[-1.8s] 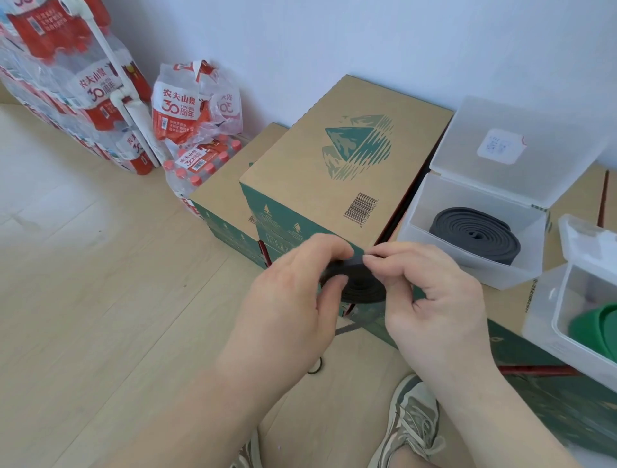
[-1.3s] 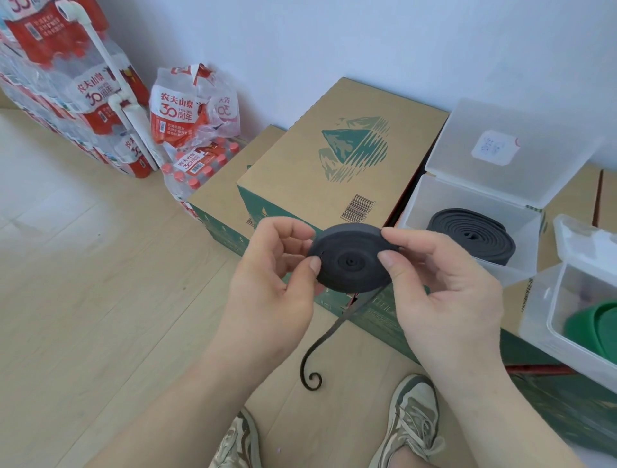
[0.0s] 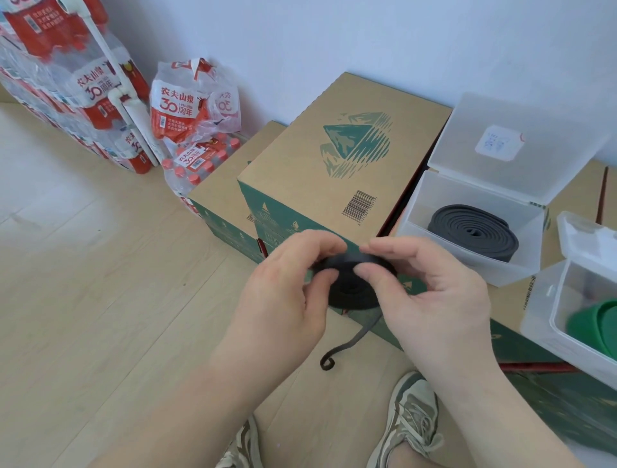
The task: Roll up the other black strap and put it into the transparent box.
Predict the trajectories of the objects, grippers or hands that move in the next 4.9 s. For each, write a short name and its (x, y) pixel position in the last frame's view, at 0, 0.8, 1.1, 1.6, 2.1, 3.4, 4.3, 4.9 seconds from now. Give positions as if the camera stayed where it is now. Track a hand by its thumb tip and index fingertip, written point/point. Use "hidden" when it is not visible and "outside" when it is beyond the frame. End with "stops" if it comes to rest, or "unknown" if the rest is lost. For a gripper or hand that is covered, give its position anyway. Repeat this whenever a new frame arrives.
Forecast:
black strap: (352, 282) (350, 268) (344, 258) (351, 263) (350, 280) (354, 272) (349, 285) (357, 276)
left hand: (326, 270)/(342, 250) (316, 259)/(332, 241) (311, 258)/(309, 231) (316, 256)/(325, 236) (334, 272)/(350, 239) (326, 264)/(326, 245) (335, 270)/(345, 248) (324, 263)/(324, 239)
right hand: (367, 267)/(368, 250) (375, 260)/(377, 238) (383, 258)/(375, 241) (378, 257)/(379, 231) (377, 270)/(361, 264) (389, 256)/(376, 241) (378, 268)/(357, 258) (386, 259)/(366, 244)

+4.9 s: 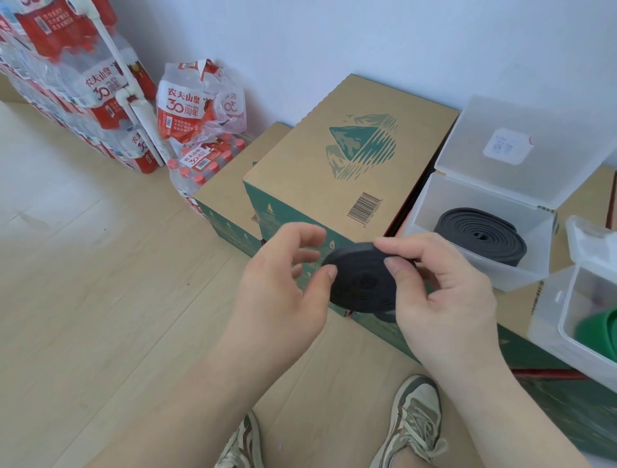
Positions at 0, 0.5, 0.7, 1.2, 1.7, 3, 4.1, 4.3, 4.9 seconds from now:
black strap: (363, 279) (348, 254) (354, 271) (348, 285) (347, 271) (363, 293) (535, 303) (543, 254) (498, 209)
left hand: (330, 265)/(330, 242) (306, 250)/(312, 227) (321, 262)/(322, 237) (320, 261)/(341, 239) (318, 250)/(327, 230) (339, 271)/(351, 247) (484, 263)/(498, 255) (508, 202)/(518, 195) (490, 163)/(504, 161)
right hand: (393, 262)/(373, 247) (393, 253)/(396, 237) (393, 259)/(382, 250) (375, 262)/(382, 249) (386, 256)/(386, 234) (398, 257)/(397, 243) (563, 268)/(588, 258) (586, 222)/(612, 212) (536, 192)/(550, 185)

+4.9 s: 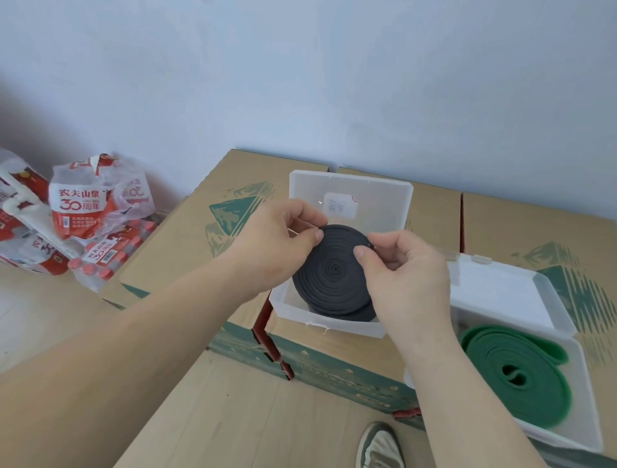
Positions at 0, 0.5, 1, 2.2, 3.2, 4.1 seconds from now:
black strap: (335, 269) (323, 283) (319, 297) (320, 287) (313, 301) (315, 308)
transparent box for black straps: (338, 265) (338, 265) (326, 281) stops
left hand: (317, 228)/(328, 224) (316, 248)/(322, 236) (319, 337)/(332, 247) (318, 341)/(320, 241) (320, 347)/(317, 252) (320, 356)/(318, 286)
right hand: (361, 246)/(365, 240) (348, 255)/(352, 251) (346, 271)/(341, 258) (346, 257)/(342, 249) (332, 265)/(332, 262) (334, 286)/(333, 283)

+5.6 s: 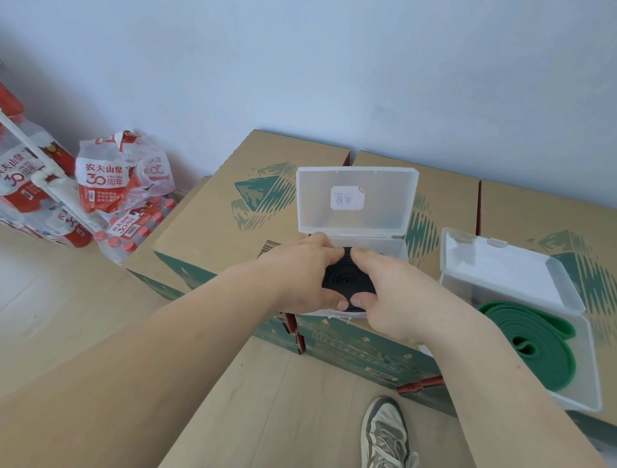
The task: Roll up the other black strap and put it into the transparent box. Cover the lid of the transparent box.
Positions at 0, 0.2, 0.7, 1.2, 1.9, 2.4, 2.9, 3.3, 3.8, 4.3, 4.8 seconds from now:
transparent box for black straps: (352, 258) (352, 258) (352, 258) (360, 271) (356, 276) (356, 271) (357, 268) (359, 266) (359, 269) (376, 274) (352, 252)
left hand: (347, 301)/(347, 262) (347, 301)/(349, 261) (330, 210)/(330, 141) (350, 290)/(341, 256) (341, 265)/(342, 239) (346, 263)/(329, 236) (342, 253)/(327, 234) (316, 249)/(319, 229) (311, 245)/(315, 235) (364, 277)/(370, 231) (350, 280)/(339, 279)
right hand: (354, 295)/(351, 264) (355, 294)/(348, 262) (371, 254)/(366, 231) (359, 307)/(368, 236) (369, 261)/(371, 237) (367, 256)/(378, 220) (368, 246)/(374, 241) (372, 243)/(377, 238) (383, 248)/(377, 229) (408, 257)/(404, 243) (387, 276)/(396, 275)

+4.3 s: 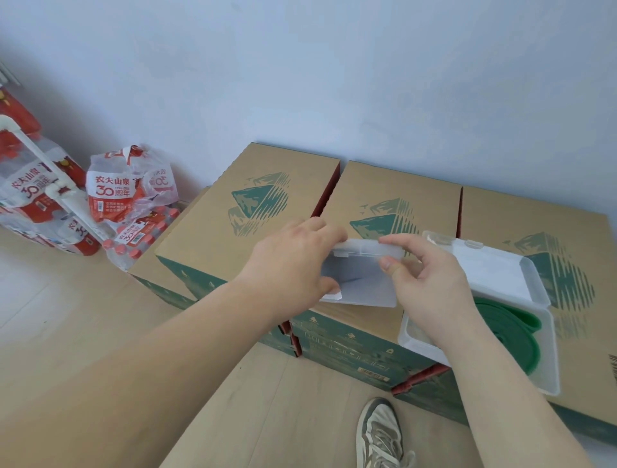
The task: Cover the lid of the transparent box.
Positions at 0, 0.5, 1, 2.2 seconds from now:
transparent box for black straps: (357, 273) (336, 253) (336, 232) (340, 237)
transparent box with green strap: (492, 315) (492, 315) (475, 311) (465, 283)
left hand: (342, 274)/(347, 233) (332, 279)/(321, 277) (398, 275)/(398, 256) (408, 321)/(430, 279)
right hand: (382, 256)/(377, 243) (365, 274)/(372, 273) (455, 267)/(468, 251) (446, 311)/(447, 277)

